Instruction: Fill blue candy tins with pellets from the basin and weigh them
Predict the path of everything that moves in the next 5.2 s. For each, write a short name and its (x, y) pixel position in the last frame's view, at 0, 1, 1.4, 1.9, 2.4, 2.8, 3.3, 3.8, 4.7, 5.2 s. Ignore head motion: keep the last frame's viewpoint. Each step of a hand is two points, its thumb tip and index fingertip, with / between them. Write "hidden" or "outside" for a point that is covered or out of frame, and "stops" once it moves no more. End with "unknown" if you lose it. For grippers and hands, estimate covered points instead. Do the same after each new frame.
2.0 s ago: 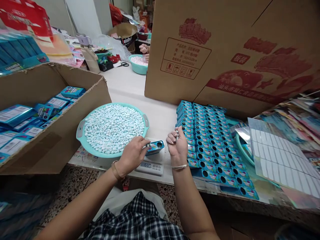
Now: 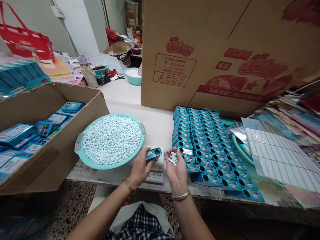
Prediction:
blue candy tin: (154, 154) (158, 156) (154, 154) (152, 156) (152, 156) (152, 156) (156, 156) (160, 154) (152, 155) (152, 155)
handful of pale blue pellets: (173, 159) (166, 159) (176, 158) (182, 159) (178, 156) (174, 153) (171, 160) (170, 158) (183, 162) hidden
left hand: (153, 160)/(151, 148) (155, 158)/(160, 154) (153, 158)/(154, 150) (126, 152)/(122, 141) (123, 170)/(123, 162) (139, 170)/(136, 154) (154, 159)/(157, 152) (159, 156)/(160, 151) (130, 151)/(129, 139) (135, 162)/(137, 151)
right hand: (177, 150)/(177, 150) (169, 149)/(168, 150) (180, 149)/(178, 149) (182, 147)/(178, 145) (158, 150)/(157, 150) (173, 141)/(171, 141) (173, 151)/(173, 150) (171, 148)/(171, 148) (182, 149)/(178, 146) (163, 149)/(161, 147)

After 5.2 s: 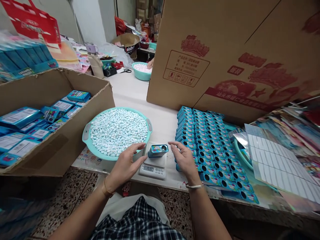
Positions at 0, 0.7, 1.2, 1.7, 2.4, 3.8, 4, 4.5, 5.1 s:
blue candy tin: (158, 151) (158, 151) (160, 152) (183, 179) hidden hidden hidden hidden hidden
blue candy tin: hidden hidden hidden hidden hidden (57, 115) (52, 103) (87, 119) (100, 162)
blue candy tin: hidden hidden hidden hidden hidden hidden outside (45, 142) (94, 174)
left hand: (146, 155)/(147, 145) (162, 145)/(162, 133) (168, 155)/(167, 146) (185, 170)/(182, 174) (108, 147)/(113, 137) unknown
right hand: (172, 145)/(169, 144) (223, 160)/(216, 151) (186, 187)/(178, 183) (187, 190)/(182, 191) (141, 141)/(137, 141) (72, 126)/(65, 120) (46, 102)/(52, 97) (92, 109)/(89, 107) (114, 169)/(120, 148)

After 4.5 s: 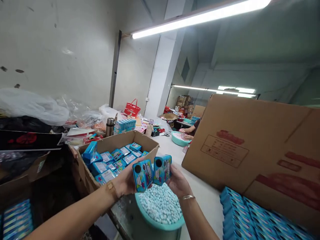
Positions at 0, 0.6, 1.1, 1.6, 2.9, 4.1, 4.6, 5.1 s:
blue candy tin: (162, 169) (157, 210) (117, 205) (149, 180) (163, 170) (160, 169) (158, 188) (166, 170)
blue candy tin: (143, 175) (152, 220) (121, 221) (148, 183) (161, 174) (159, 174) (156, 191) (164, 175)
left hand: (144, 156)/(151, 169) (142, 219)/(137, 204) (126, 211)/(116, 198) (144, 186)/(148, 175) (161, 179)/(160, 166) (161, 181)/(157, 167) (154, 196)/(157, 184) (165, 182)/(162, 169)
right hand: (169, 164)/(163, 162) (168, 224)/(169, 206) (142, 173)/(143, 173) (149, 181)/(149, 181) (168, 160)/(168, 162) (169, 157)/(164, 160) (166, 180)/(165, 177) (171, 162)/(170, 164)

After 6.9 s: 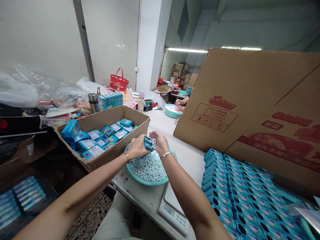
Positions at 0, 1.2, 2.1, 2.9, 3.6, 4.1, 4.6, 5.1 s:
blue candy tin: (150, 141) (148, 138) (186, 185) (179, 188) (179, 188) (179, 188) (189, 188) (189, 187)
blue candy tin: (149, 145) (148, 143) (185, 194) (171, 197) (149, 190) stops
handful of pale blue pellets: hidden hidden hidden hidden hidden (170, 148) (206, 184) (201, 182)
left hand: (151, 151)/(148, 139) (153, 149)/(148, 137) (188, 204)/(184, 181) (172, 206)/(171, 188) (152, 195)/(150, 188) (147, 205)/(138, 184) (192, 193)/(193, 180) (190, 191)/(193, 183)
right hand: (155, 130)/(153, 133) (153, 130)/(149, 132) (197, 191)/(197, 186) (196, 176)/(194, 170) (153, 150)/(152, 150) (172, 140)/(171, 144) (217, 174)/(210, 179) (210, 174)/(203, 178)

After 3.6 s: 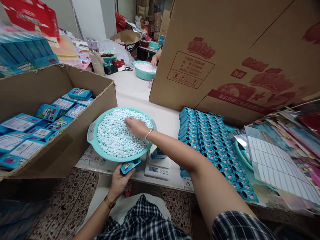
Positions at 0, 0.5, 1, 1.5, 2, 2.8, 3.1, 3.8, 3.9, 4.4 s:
blue candy tin: (158, 154) (158, 154) (169, 151) (169, 150) (169, 149) (170, 143) stops
handful of pale blue pellets: hidden (146, 118) (185, 143) (180, 144) (177, 143) hidden hidden hidden hidden hidden
left hand: (134, 168)/(131, 163) (131, 180)/(114, 169) (172, 155)/(173, 143) (170, 153)/(173, 145) (170, 152)/(172, 146) (172, 191)/(172, 185) (170, 179)/(170, 175) (184, 192)/(183, 191) (181, 191)/(180, 191) (188, 162)/(193, 153)
right hand: (126, 124)/(125, 124) (147, 107)/(147, 113) (194, 132)/(187, 138) (188, 134)/(182, 139) (186, 134)/(180, 138) (201, 141)/(200, 145) (198, 139)/(198, 143) (222, 149)/(222, 154) (215, 149)/(215, 154) (181, 152)/(182, 154)

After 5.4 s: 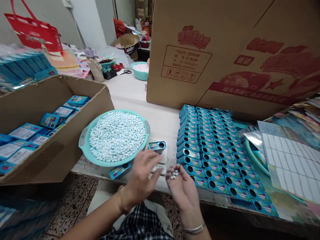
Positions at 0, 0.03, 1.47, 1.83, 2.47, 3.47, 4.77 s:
blue candy tin: (157, 147) (157, 147) hidden (176, 105) stops
handful of pale blue pellets: (174, 174) (177, 175) hidden hidden (163, 175) (173, 174) (172, 181)
left hand: (160, 167)/(164, 156) (154, 163)/(156, 150) unknown

